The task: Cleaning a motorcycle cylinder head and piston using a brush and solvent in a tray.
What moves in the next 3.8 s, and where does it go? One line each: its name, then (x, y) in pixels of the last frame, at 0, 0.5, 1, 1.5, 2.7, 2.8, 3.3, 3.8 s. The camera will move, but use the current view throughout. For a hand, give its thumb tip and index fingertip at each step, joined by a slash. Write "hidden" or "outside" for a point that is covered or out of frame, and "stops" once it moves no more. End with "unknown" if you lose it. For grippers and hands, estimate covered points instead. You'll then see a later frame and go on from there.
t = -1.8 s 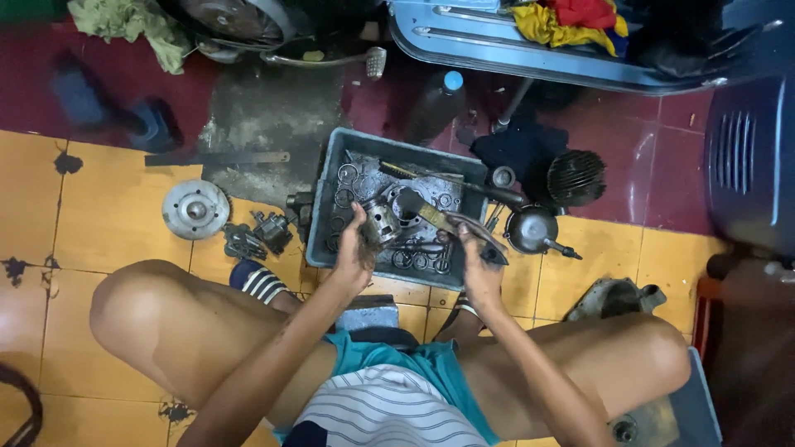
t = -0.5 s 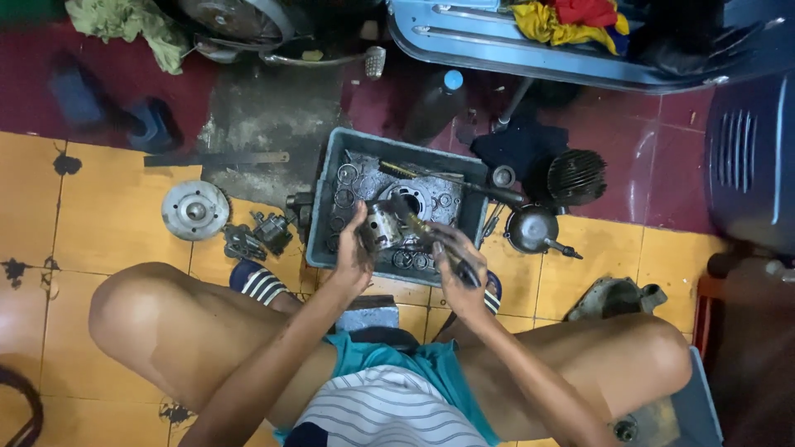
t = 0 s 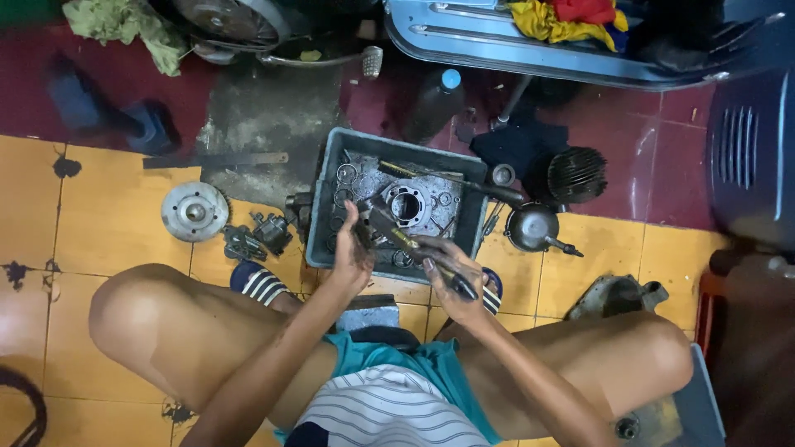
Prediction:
metal piston: (371, 228) (373, 224) (370, 218) (365, 212) (378, 219) (383, 220) (379, 226) (385, 223)
black-handled paintbrush: (420, 252) (422, 255) (417, 253) (408, 266) (432, 249) (437, 243) (414, 254) (430, 251)
left hand: (345, 204)/(367, 204) (345, 204)/(368, 206) (338, 202)/(360, 203) (326, 195)/(358, 200) (365, 192)/(365, 211) (366, 193)/(367, 210) (369, 207)/(368, 218) (370, 203)/(370, 213)
right hand: (419, 258)/(412, 254) (418, 271)/(410, 258) (415, 268)/(411, 261) (406, 283)/(403, 273) (428, 256)/(421, 248) (435, 252)/(429, 243) (414, 274)/(410, 262) (424, 265)/(419, 246)

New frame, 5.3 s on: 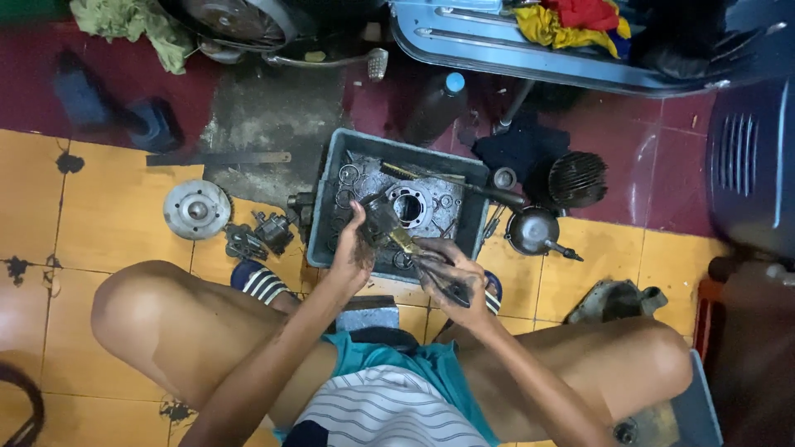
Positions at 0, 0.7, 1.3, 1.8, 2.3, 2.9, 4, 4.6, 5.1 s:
black-handled paintbrush: (416, 253) (424, 246) (424, 249) (416, 259) (430, 246) (437, 258) (440, 255) (428, 261) (439, 241)
left hand: (355, 201)/(374, 209) (363, 196)/(374, 208) (349, 194)/(368, 209) (362, 194)/(366, 207) (365, 196)/(380, 207) (380, 195)/(381, 201) (386, 197)/(379, 207) (381, 191)/(378, 204) (368, 190)/(369, 205)
right hand: (418, 276)/(417, 258) (422, 273)/(418, 261) (419, 269)/(414, 255) (417, 285)/(414, 265) (424, 258)/(423, 247) (431, 265)/(427, 261) (429, 265)/(432, 259) (425, 269)/(424, 269) (434, 251)/(430, 241)

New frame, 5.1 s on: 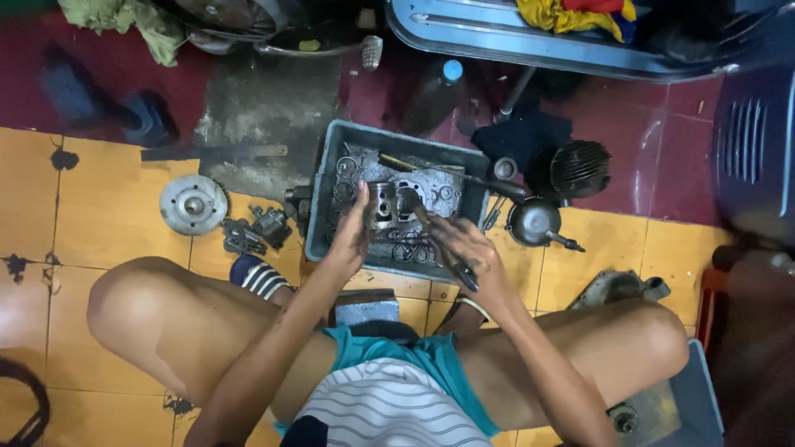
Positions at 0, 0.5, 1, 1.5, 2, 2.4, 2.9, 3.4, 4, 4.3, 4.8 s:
black-handled paintbrush: (437, 236) (431, 243) (439, 241) (432, 241) (437, 234) (432, 242) (441, 245) (443, 232) (433, 242) (434, 236) (452, 223)
left hand: (365, 184)/(367, 198) (383, 203)/(370, 206) (371, 179)/(374, 196) (367, 188)/(382, 201) (376, 193)/(375, 201) (383, 193)/(380, 202) (378, 180)/(374, 199) (373, 195)/(373, 200) (372, 189)/(367, 191) (374, 188)/(365, 189) (385, 186)/(378, 187)
right hand: (433, 246)/(428, 236) (421, 258)/(420, 250) (423, 255)/(432, 236) (424, 249)/(426, 250) (427, 244)/(427, 235) (426, 245)/(424, 237) (426, 248)/(425, 240) (434, 238)/(431, 228) (422, 250)/(418, 244) (422, 243)/(420, 237) (440, 226)/(436, 217)

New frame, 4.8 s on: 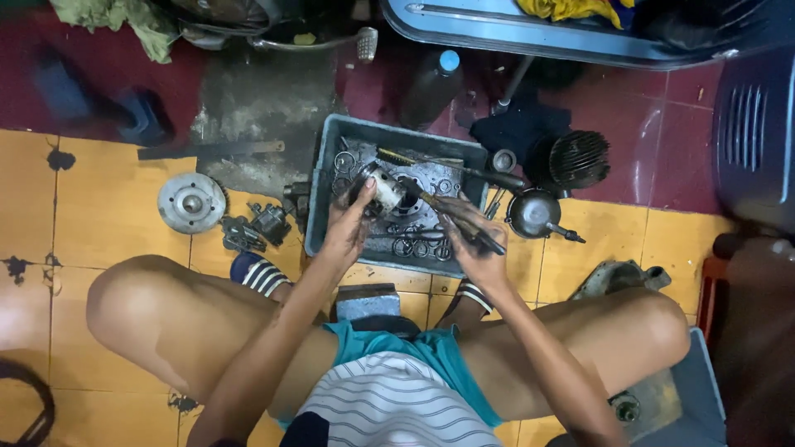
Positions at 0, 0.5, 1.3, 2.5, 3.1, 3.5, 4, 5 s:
metal piston: (380, 190) (390, 195) (390, 204) (396, 206) (389, 199) (388, 198) (387, 200) (384, 203)
black-handled paintbrush: (451, 215) (455, 210) (454, 206) (458, 211) (461, 208) (461, 211) (456, 219) (444, 232)
left hand: (383, 178)/(377, 180) (385, 194)/(379, 194) (387, 205)/(382, 197) (391, 208)/(384, 203) (383, 208)/(374, 208) (384, 203)/(372, 195) (376, 192)/(367, 198) (370, 202)/(359, 209)
right hand: (439, 217)/(435, 209) (444, 215)/(453, 214) (455, 218)/(464, 211) (453, 212)/(466, 209) (462, 206)/(468, 197) (457, 216)/(471, 211) (437, 227)/(440, 227) (429, 240)/(429, 228)

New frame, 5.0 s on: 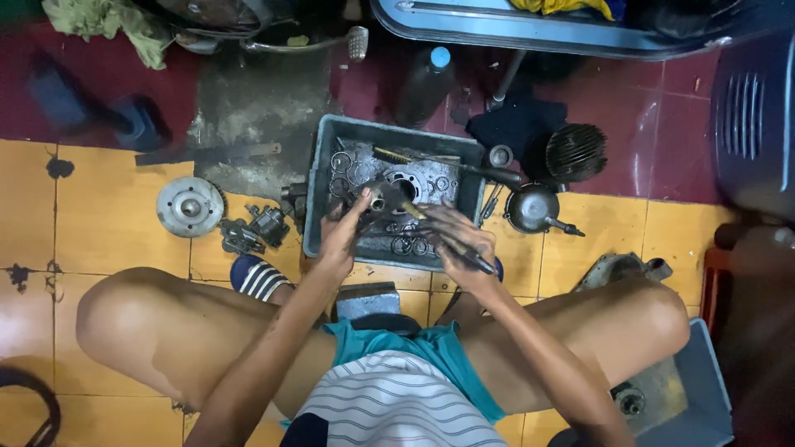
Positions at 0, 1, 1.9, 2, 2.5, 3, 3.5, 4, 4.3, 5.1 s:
metal piston: (379, 201) (376, 213) (371, 198) (371, 197) (372, 202) (367, 212) (361, 222) (351, 228) stops
black-handled paintbrush: (437, 228) (444, 210) (432, 234) (440, 228) (423, 240) (406, 213) (382, 211) (365, 209) (361, 207) (359, 197)
left hand: (365, 201)/(354, 208) (398, 230)/(375, 194) (370, 203)/(353, 215) (367, 199)/(353, 213) (365, 197)/(352, 209) (390, 223)/(364, 194) (357, 242)/(359, 203) (350, 243)/(346, 212) (356, 239)/(348, 209) (361, 237)/(344, 210)
right hand: (423, 236)/(423, 225) (433, 219)/(440, 219) (421, 237)/(420, 235) (431, 233)/(427, 227) (416, 247)/(413, 245) (403, 228)/(387, 204) (391, 230)/(378, 224) (376, 234)/(362, 232) (373, 234)/(358, 231) (371, 224)/(361, 221)

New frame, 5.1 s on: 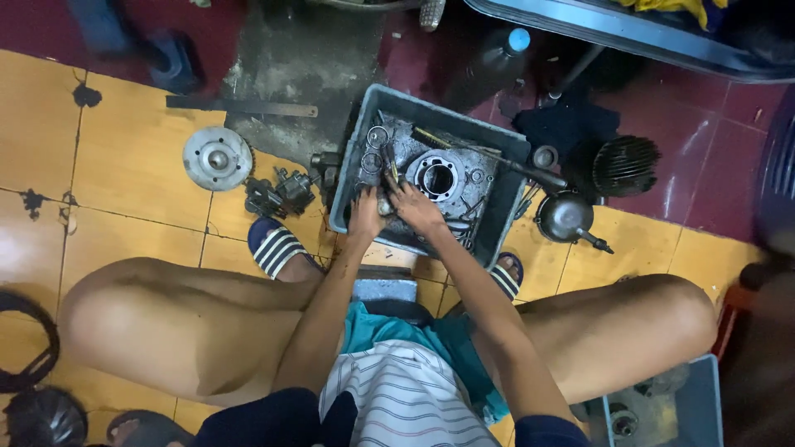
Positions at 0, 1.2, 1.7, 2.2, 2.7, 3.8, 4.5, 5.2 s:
black-handled paintbrush: (394, 175) (434, 230) stops
small dark metal cup: (545, 158) (545, 158) (545, 158) (545, 158) (539, 162) (630, 150) (484, 175) (387, 175)
hollow cylindrical metal part: hidden hidden hidden hidden hidden (648, 161) (502, 169) (443, 164)
left hand: (388, 217)/(375, 186) (406, 229)/(400, 219) (441, 218)/(434, 204) (548, 158)/(550, 139) (530, 159)/(531, 158) (636, 170)/(645, 137) (481, 207)/(477, 162) (394, 200)/(370, 173)
right hand: (405, 206)/(395, 201) (432, 255)/(439, 239) (457, 230)/(467, 213) (532, 200)/(546, 196) (533, 178)/(549, 153) (615, 166)/(658, 139) (490, 199)/(498, 154) (457, 144)/(450, 150)

